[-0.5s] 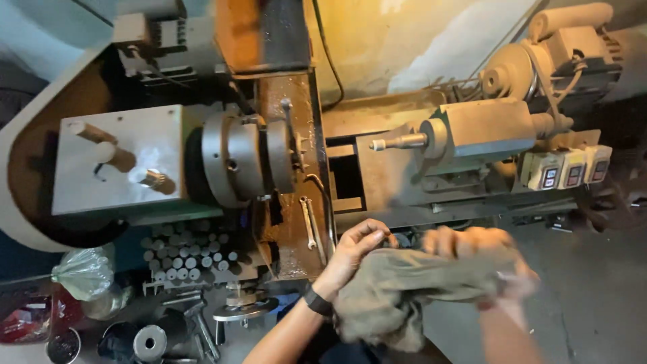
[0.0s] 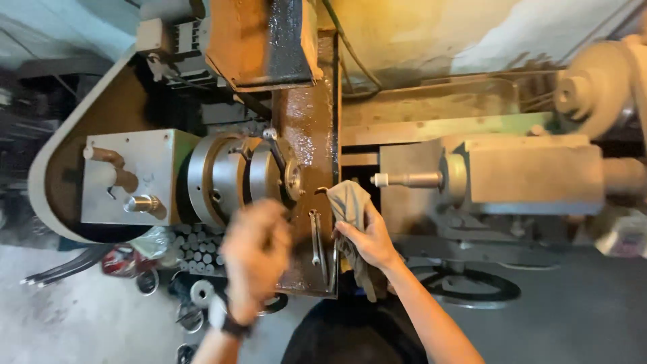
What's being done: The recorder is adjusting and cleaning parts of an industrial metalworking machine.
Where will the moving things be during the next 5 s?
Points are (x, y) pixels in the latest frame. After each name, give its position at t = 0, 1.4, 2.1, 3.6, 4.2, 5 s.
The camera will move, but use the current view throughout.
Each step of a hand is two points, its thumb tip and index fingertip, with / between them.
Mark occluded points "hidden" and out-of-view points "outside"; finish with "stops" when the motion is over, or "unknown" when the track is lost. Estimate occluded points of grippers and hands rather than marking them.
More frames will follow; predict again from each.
grey-green cloth rag: (354, 227) (343, 230) (342, 230) (190, 334) (252, 282) (190, 317)
shiny metal cylinder: (139, 204) (139, 204) (139, 204) (172, 194) (201, 185) hidden
round lathe chuck: (246, 177) (261, 179) (259, 174) hidden (252, 181) (252, 181)
left hand: (278, 223)/(278, 208) (216, 138)/(207, 121) (234, 126)/(218, 126) outside/(202, 357) (271, 292)/(264, 281) (197, 307)/(175, 288)
right hand: (341, 224)/(345, 195) (336, 186)/(324, 180) (316, 196)/(309, 168) (72, 310)/(34, 272) (102, 262)/(120, 241) (163, 339)/(152, 324)

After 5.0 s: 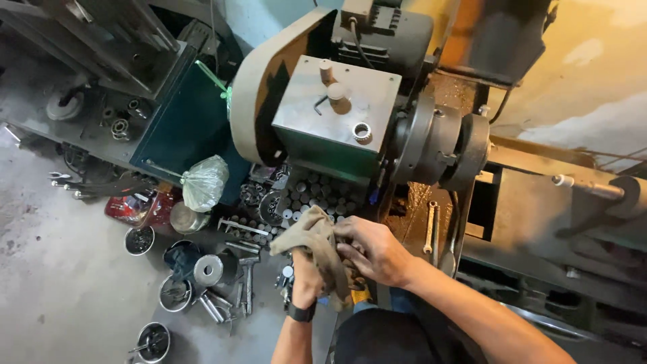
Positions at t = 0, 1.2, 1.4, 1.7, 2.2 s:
grey-green cloth rag: (315, 248) (346, 210) stops
shiny metal cylinder: hidden (468, 257) (475, 244) (482, 230) (462, 218)
small metal ring: (362, 131) (362, 132) (412, 155) (486, 217) (476, 211)
left hand: (335, 238)/(318, 213) (376, 131)/(361, 115) (425, 162)/(419, 145) (500, 226)/(503, 203) (520, 208)/(529, 181)
right hand: (338, 245)/(335, 227) (496, 256)/(472, 243) (498, 249)/(489, 232) (525, 234)/(521, 213) (503, 219)/(495, 204)

